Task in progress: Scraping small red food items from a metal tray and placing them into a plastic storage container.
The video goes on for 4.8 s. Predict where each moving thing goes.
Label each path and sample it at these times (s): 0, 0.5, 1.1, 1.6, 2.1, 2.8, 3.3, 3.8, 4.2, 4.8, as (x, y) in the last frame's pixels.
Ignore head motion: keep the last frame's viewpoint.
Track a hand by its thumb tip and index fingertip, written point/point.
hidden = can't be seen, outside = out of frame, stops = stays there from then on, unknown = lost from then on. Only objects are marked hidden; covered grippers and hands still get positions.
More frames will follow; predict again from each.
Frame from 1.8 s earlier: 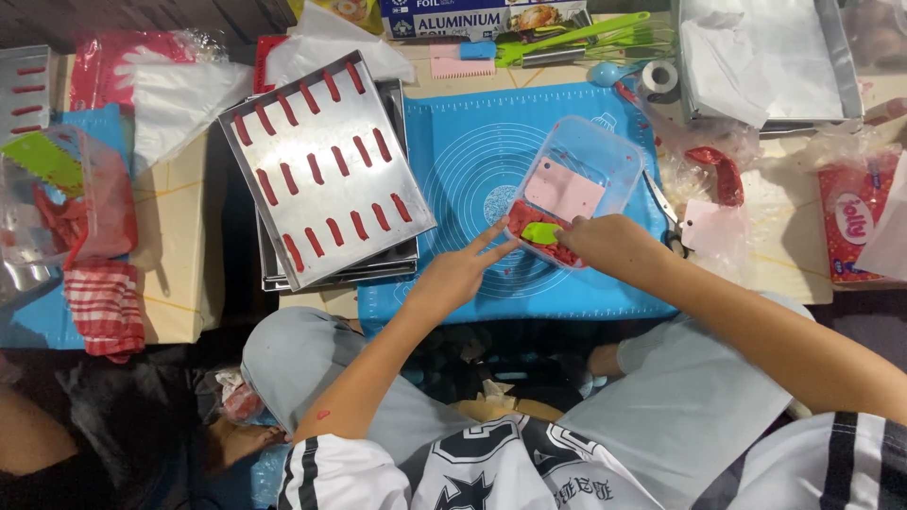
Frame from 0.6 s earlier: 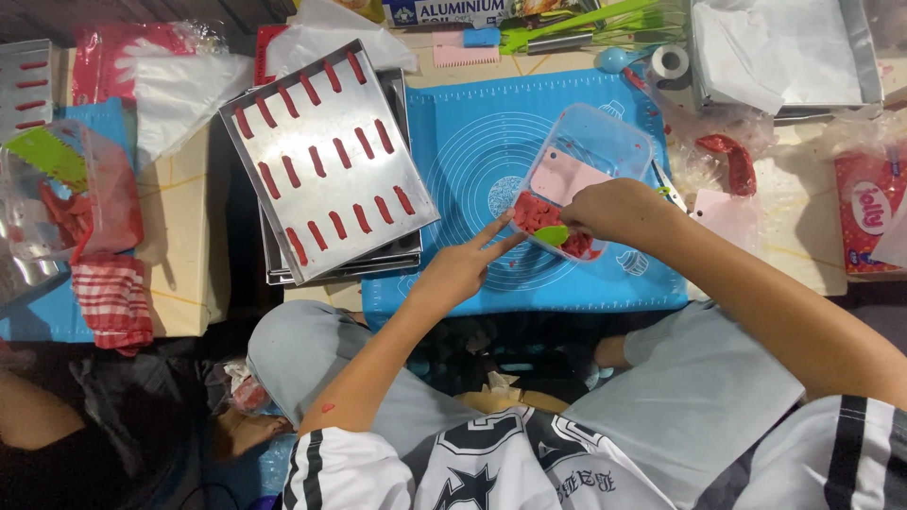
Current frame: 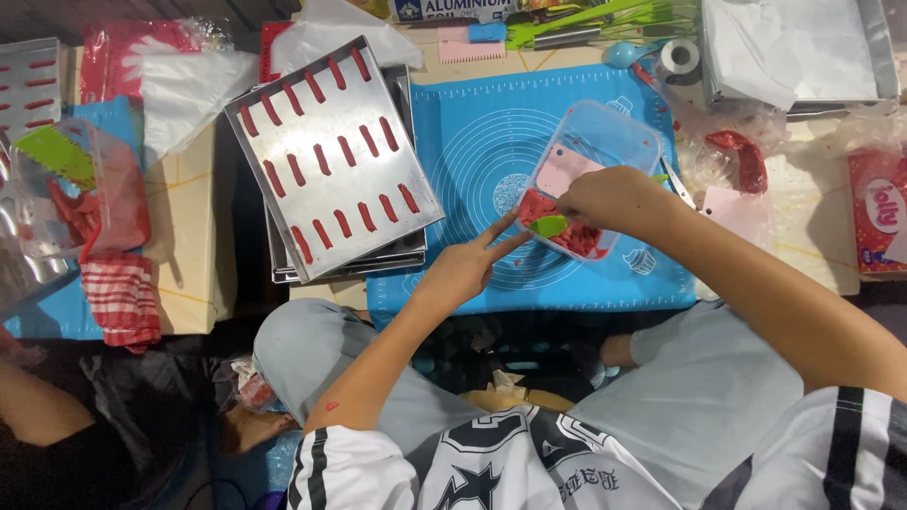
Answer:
clear plastic container with red dough: (588, 180) (591, 178) (593, 177) (594, 177) (594, 178) (592, 178) (591, 179) (590, 176) (588, 171) (555, 187)
small green silicone spatula: (568, 220) (594, 235) (621, 216) (625, 211) (615, 183) (623, 179) (616, 173) (625, 181) (649, 173) (627, 181)
left hand: (481, 261)/(532, 230) (482, 259)/(533, 230) (481, 258)/(534, 227) (485, 257)/(536, 228) (491, 257)/(536, 226) (491, 254)/(534, 226) (493, 250)/(537, 221) (493, 254)/(535, 222) (506, 263)/(531, 235) (537, 283)/(553, 267)
right hand: (579, 217)/(580, 216) (600, 233)/(602, 235) (609, 222)/(613, 222) (611, 228)/(608, 227) (613, 206)/(602, 200) (621, 198)/(611, 202) (617, 197)/(597, 198) (613, 198)/(608, 204) (663, 173)/(673, 174) (673, 189)/(645, 182)

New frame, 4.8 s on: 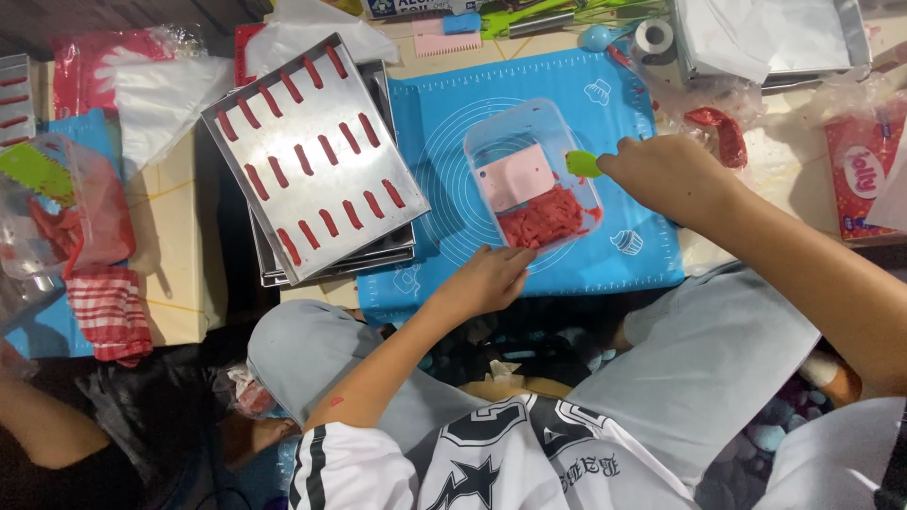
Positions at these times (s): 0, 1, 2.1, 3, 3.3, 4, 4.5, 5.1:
clear plastic container with red dough: (533, 177) (542, 176) (579, 181) (581, 192) (571, 186) stops
small green silicone spatula: (602, 166) (590, 174) (655, 150) (670, 155) (647, 153) (637, 157) (617, 183) (639, 177)
left hand: (521, 273)/(536, 257) (521, 242)/(513, 237) (548, 229)/(558, 213) (533, 250)/(529, 246) (529, 246)/(529, 241) (509, 244)/(502, 232) (521, 250)/(524, 244) (523, 249)/(525, 243)
right hand: (648, 171)/(620, 166) (634, 187)/(611, 186) (677, 143)/(663, 152) (680, 174)/(675, 173) (647, 175)/(648, 175) (646, 170)/(635, 168) (617, 200)/(614, 202) (645, 191)/(637, 203)

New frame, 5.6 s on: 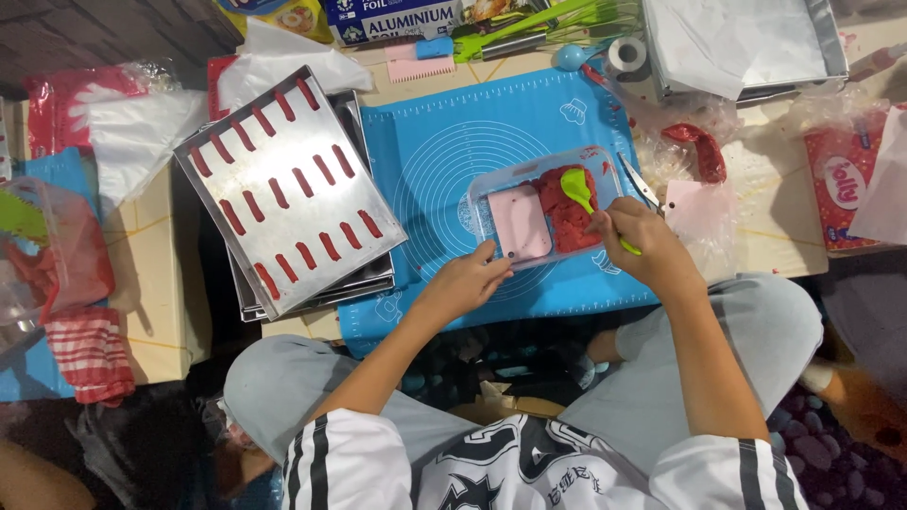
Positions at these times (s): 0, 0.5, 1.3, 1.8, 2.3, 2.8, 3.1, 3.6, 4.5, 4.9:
small green silicone spatula: (595, 210) (617, 197) (605, 215) (625, 221) (616, 205) (628, 207) (633, 216) (618, 214) (620, 195) (608, 189)
right hand: (597, 211)/(596, 236) (641, 195)/(618, 219) (619, 211)/(621, 202) (655, 193)/(649, 193) (651, 202)/(630, 205) (661, 206)/(638, 213) (658, 214)/(638, 221) (640, 215)/(616, 224) (630, 206)/(622, 202) (627, 201)/(604, 201)

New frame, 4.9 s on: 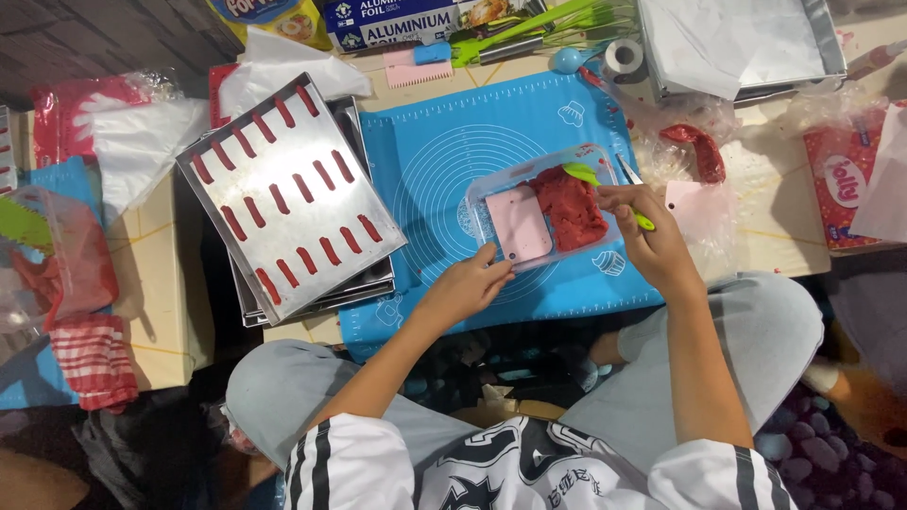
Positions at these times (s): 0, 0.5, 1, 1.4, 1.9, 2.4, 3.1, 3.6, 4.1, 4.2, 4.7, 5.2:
clear plastic container with red dough: (546, 208) (546, 211) (546, 209) (547, 209) (546, 209) (546, 210) (551, 212) (551, 230) (549, 231) (545, 229) (508, 220) (526, 217)
small green silicone spatula: (605, 191) (622, 197) (613, 196) (609, 196) (609, 195) (607, 192) (615, 216) (662, 213) (648, 215) (639, 216) (562, 226) (530, 325)
left hand: (507, 278)/(505, 274) (508, 277)/(505, 273) (507, 276)/(504, 273) (507, 276)/(505, 273) (507, 275)/(504, 273) (509, 278)/(506, 275) (510, 275)/(506, 274) (521, 317)/(523, 302) (542, 185)/(538, 173) (537, 181)/(541, 172) (472, 188)/(467, 164) (500, 215)/(461, 194)
right hand: (624, 203)/(601, 203) (634, 223)/(614, 220) (616, 215)/(610, 219) (614, 215)/(603, 215) (618, 209)/(606, 210) (624, 200)/(612, 206) (633, 232)/(622, 235) (697, 208)/(696, 193) (696, 210)/(665, 208) (681, 210)/(656, 210) (602, 237)/(596, 238) (553, 269)/(551, 247)

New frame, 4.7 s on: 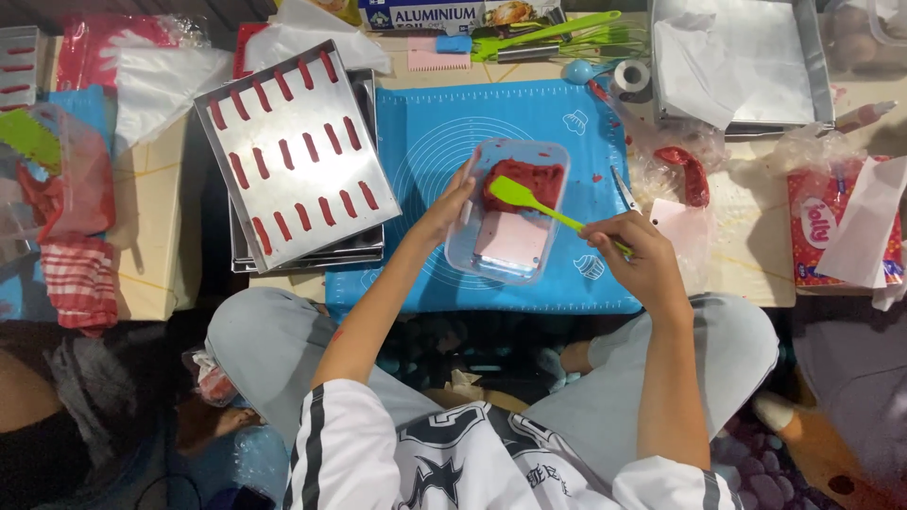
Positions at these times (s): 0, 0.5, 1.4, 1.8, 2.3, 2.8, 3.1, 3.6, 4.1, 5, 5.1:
clear plastic container with red dough: (507, 210) (524, 208) (540, 208) (528, 197) (530, 192) (534, 202) (528, 197) (526, 201) stops
small green silicone spatula: (556, 215) (513, 306) hidden hidden hidden hidden (513, 331) (516, 163) (499, 161) (497, 167) (512, 152)
left hand: (477, 173)/(475, 151) (500, 202)/(466, 179) (504, 225)/(479, 189) (486, 239)/(461, 190) (481, 229)/(469, 191) (484, 249)/(473, 201) (480, 245)/(468, 200) stops
right hand: (592, 229)/(586, 230) (542, 256)/(543, 234) (448, 358)/(450, 358) (439, 292)/(435, 286) (443, 273)/(441, 270) (461, 320)/(463, 320) (477, 352)/(476, 341) (548, 188)/(547, 181) (518, 176)/(498, 160) (503, 172)/(499, 171) (512, 153)/(511, 155)

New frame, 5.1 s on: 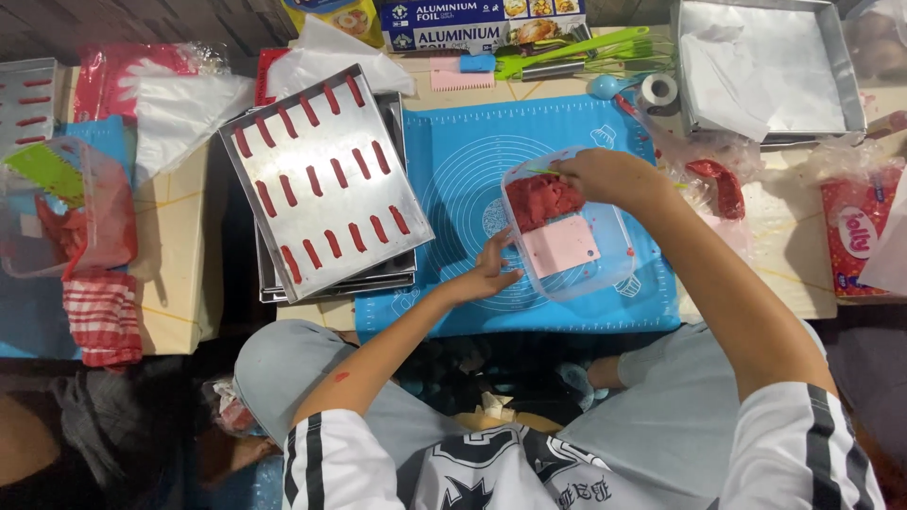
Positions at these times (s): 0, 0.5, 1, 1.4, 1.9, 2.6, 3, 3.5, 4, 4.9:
small green silicone spatula: (561, 173) (573, 170) (545, 198) (539, 199) (548, 189) (537, 198) (566, 177) (558, 179) (560, 183) (554, 169)
left hand: (521, 267)/(510, 223) (522, 270)/(511, 226) (518, 268)/(510, 225) (520, 264)/(510, 223) (521, 268)/(514, 225) (521, 266)/(515, 226) (523, 264)/(518, 225) (522, 265)/(517, 224) (527, 255)/(523, 200) (529, 243)/(519, 218)
right hand: (563, 174)/(559, 175) (551, 178)/(543, 181) (538, 196)/(536, 196) (541, 203)/(533, 191) (548, 193)/(536, 191) (539, 203)/(526, 196) (584, 182)/(574, 185) (574, 191)/(562, 189) (576, 198)/(557, 181) (577, 174)/(573, 178)

